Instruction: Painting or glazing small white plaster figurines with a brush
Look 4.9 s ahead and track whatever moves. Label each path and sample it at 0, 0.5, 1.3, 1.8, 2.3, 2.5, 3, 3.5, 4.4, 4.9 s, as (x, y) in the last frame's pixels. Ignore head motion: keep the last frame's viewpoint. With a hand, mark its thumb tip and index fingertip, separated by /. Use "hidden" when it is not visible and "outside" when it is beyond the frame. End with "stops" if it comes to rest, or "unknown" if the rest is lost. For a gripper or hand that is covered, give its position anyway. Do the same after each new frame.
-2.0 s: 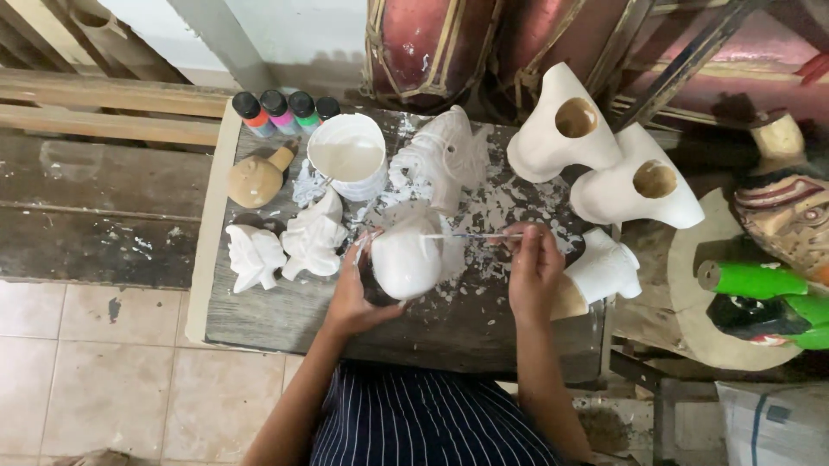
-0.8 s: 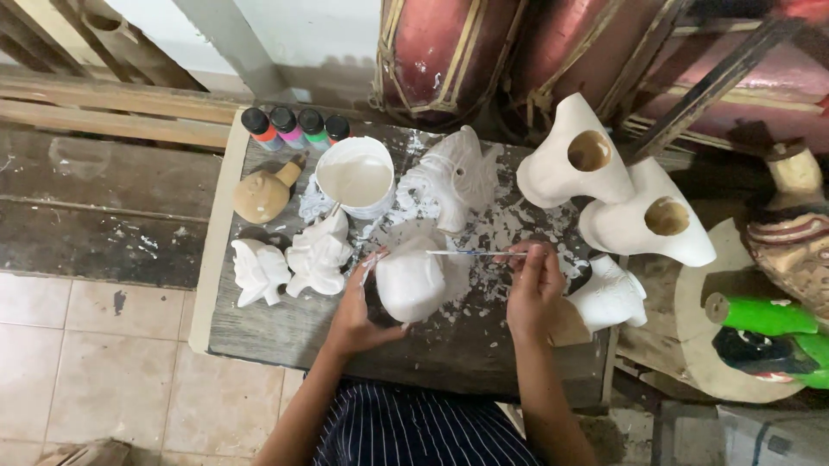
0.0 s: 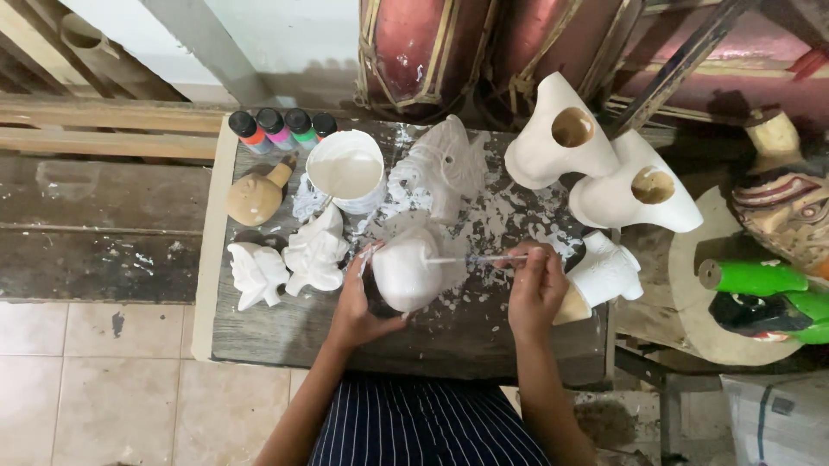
thin paintbrush: (484, 259) (484, 275) (473, 252) (469, 248) (474, 248) (470, 254) (475, 251) (469, 242) (467, 267) (474, 259)
right hand: (539, 253)/(517, 255) (538, 264)/(516, 269) (528, 245)/(505, 249) (522, 248)/(500, 248) (528, 251)/(508, 249) (523, 250)/(500, 249) (527, 245)/(505, 250) (522, 238)/(500, 241) (519, 261)/(496, 266) (529, 254)/(510, 257)

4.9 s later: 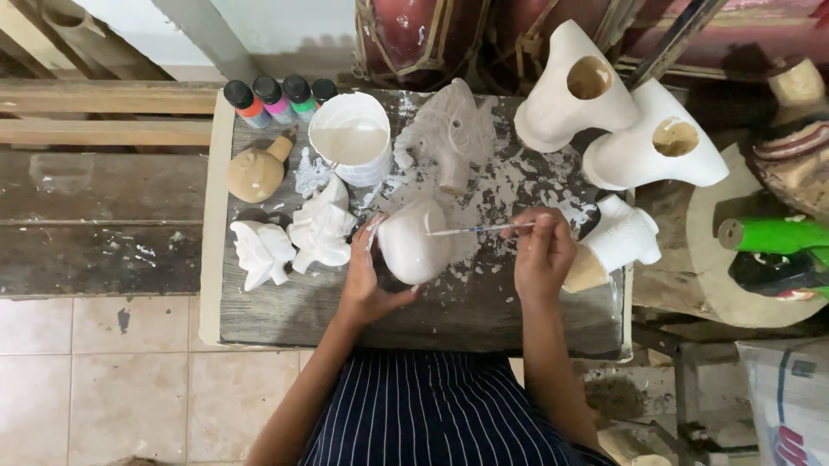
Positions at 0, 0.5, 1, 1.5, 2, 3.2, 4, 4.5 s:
thin paintbrush: (490, 228) (487, 232) (489, 252) (486, 231) (485, 211) (481, 202) (490, 197) (485, 204)
right hand: (547, 219)/(527, 223) (545, 223)/(523, 227) (544, 232)/(524, 238) (543, 219)/(522, 224) (543, 200)/(522, 206) (535, 187)/(513, 196) (548, 188)/(524, 195) (535, 202)/(514, 201)

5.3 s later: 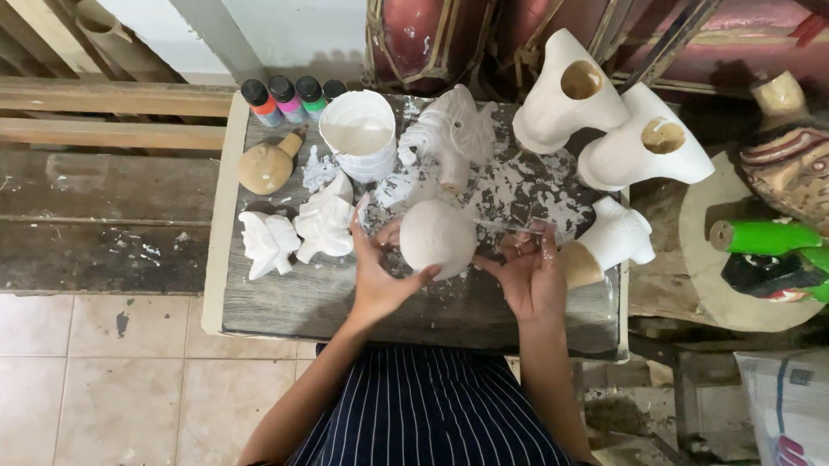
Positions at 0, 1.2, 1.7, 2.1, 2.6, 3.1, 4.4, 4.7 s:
thin paintbrush: (503, 225) (518, 247) (516, 233) (506, 227) (496, 222) (492, 231) (363, 130) (395, 117)
left hand: (433, 272)/(360, 208) (445, 224)/(381, 188) (436, 232)/(384, 199) (446, 262)/(414, 212) (448, 265)/(417, 216) (444, 270)/(418, 220) (402, 244)/(394, 227) (407, 247)/(395, 233)
right hand: (550, 232)/(535, 229) (565, 251)/(550, 250) (581, 238)/(560, 235) (564, 226)/(546, 226) (557, 217)/(534, 220) (549, 219)/(526, 228) (364, 124)/(375, 132) (420, 100)/(413, 115)

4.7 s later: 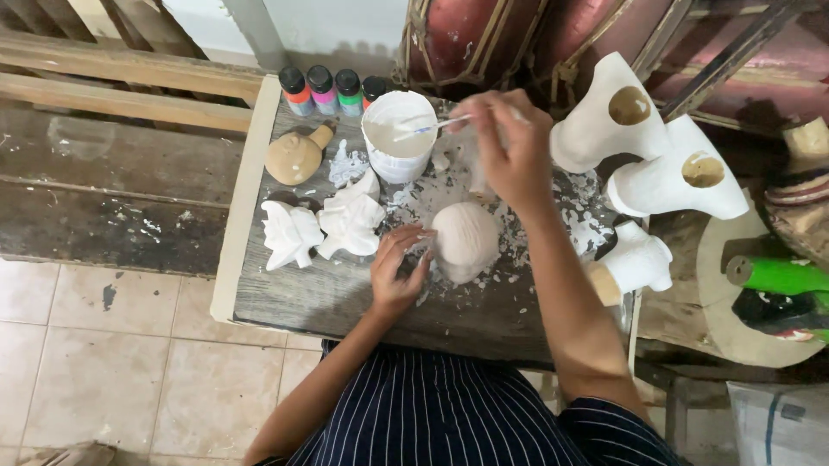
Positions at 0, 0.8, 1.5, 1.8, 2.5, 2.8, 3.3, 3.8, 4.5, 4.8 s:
thin paintbrush: (447, 123) (524, 225) (522, 218) (530, 253) (536, 243) (532, 225) (526, 250) (520, 225) (514, 215) (520, 251)
left hand: (437, 253)/(427, 238) (440, 258)/(427, 262) (434, 255)/(430, 255) (438, 257)/(430, 258) (432, 256)/(425, 261) (430, 257)/(429, 258) (417, 260)/(425, 259) (415, 256)/(430, 257) (422, 258)/(430, 256) (424, 258)/(431, 255)
right hand: (477, 109)/(464, 123) (589, 219)/(561, 225) (590, 215)/(565, 218) (598, 245)/(571, 248) (606, 237)/(580, 240) (598, 223)/(575, 223) (595, 246)/(570, 249) (582, 224)/(559, 225) (572, 209)/(544, 214) (585, 241)/(557, 247)

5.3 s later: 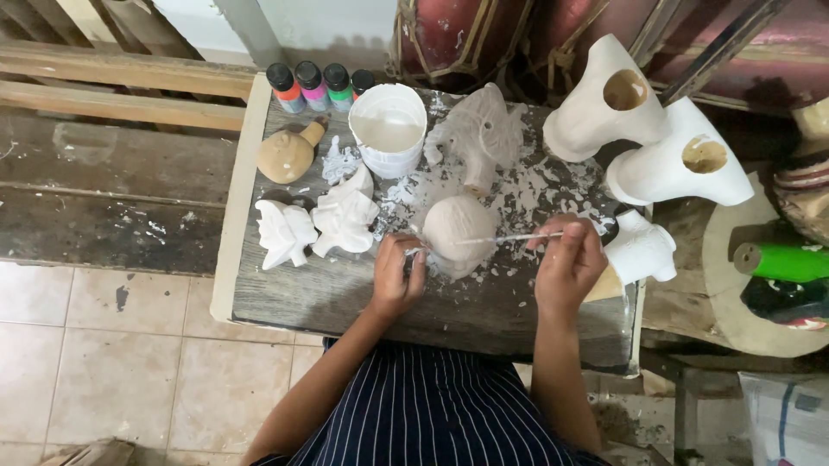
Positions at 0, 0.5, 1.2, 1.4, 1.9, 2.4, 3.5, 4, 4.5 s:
thin paintbrush: (514, 237) (506, 210) (507, 195) (521, 230) (509, 202) (513, 198) (525, 223) (513, 192) (531, 223)
left hand: (421, 251)/(424, 248) (444, 260)/(420, 237) (455, 263)/(421, 217) stops
right hand: (578, 227)/(551, 233) (566, 208)/(540, 211) (570, 184)/(541, 189) (591, 206)/(565, 218) (571, 177)/(547, 186) (580, 174)/(554, 182) (595, 201)/(568, 213) (577, 175)/(552, 185) (590, 211)/(567, 221)

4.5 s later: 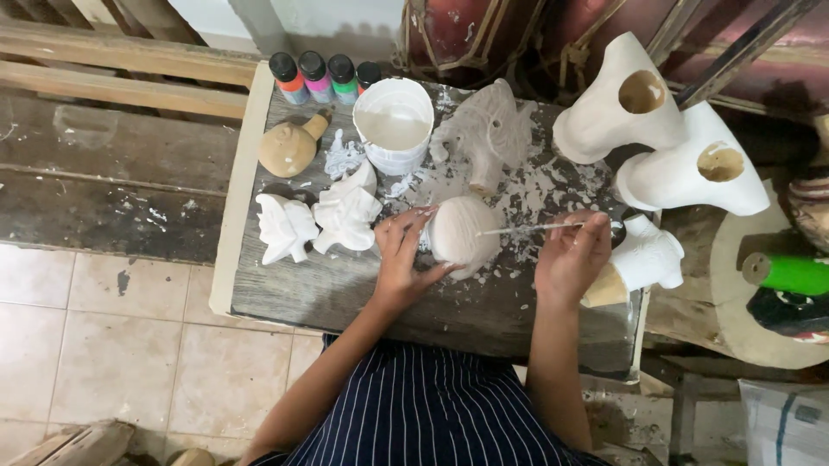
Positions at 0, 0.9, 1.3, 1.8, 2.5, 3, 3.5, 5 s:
thin paintbrush: (538, 228) (537, 221) (535, 247) (530, 247) (528, 270) (516, 232) (503, 155) (514, 218)
right hand: (600, 218)/(575, 227) (599, 227)/(572, 229) (598, 252)/(570, 252) (600, 259)/(576, 257) (601, 276)/(575, 276) (581, 233)/(553, 234) (577, 154)/(548, 157) (581, 202)/(556, 213)

